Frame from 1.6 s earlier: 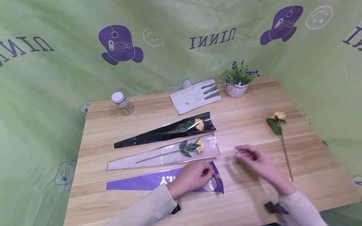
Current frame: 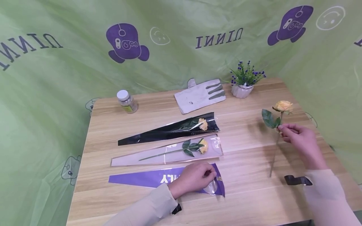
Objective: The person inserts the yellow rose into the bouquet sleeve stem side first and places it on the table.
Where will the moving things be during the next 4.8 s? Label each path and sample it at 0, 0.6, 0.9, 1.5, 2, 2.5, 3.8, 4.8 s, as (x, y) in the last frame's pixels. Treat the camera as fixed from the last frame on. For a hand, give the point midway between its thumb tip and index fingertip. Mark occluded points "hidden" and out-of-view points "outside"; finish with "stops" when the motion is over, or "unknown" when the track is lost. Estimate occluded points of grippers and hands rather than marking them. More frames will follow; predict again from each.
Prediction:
yellow rose: (281, 121) (271, 134) (273, 139) (267, 149) (261, 153) (256, 160) hidden (236, 173)
purple bouquet sleeve: (167, 178) (168, 177) (168, 177) (166, 179) (168, 179) (170, 179) (175, 176) (175, 173)
left hand: (216, 177) (217, 175) (216, 175) (219, 173) (221, 172) (222, 171) (228, 171) (226, 169)
right hand: (280, 128) (270, 140) (271, 145) (263, 154) (259, 158) (254, 166) unknown

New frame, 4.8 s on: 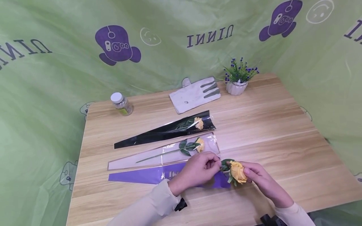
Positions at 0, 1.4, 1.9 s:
yellow rose: (231, 170) (223, 176) hidden
right hand: (237, 168) (228, 174) (224, 174)

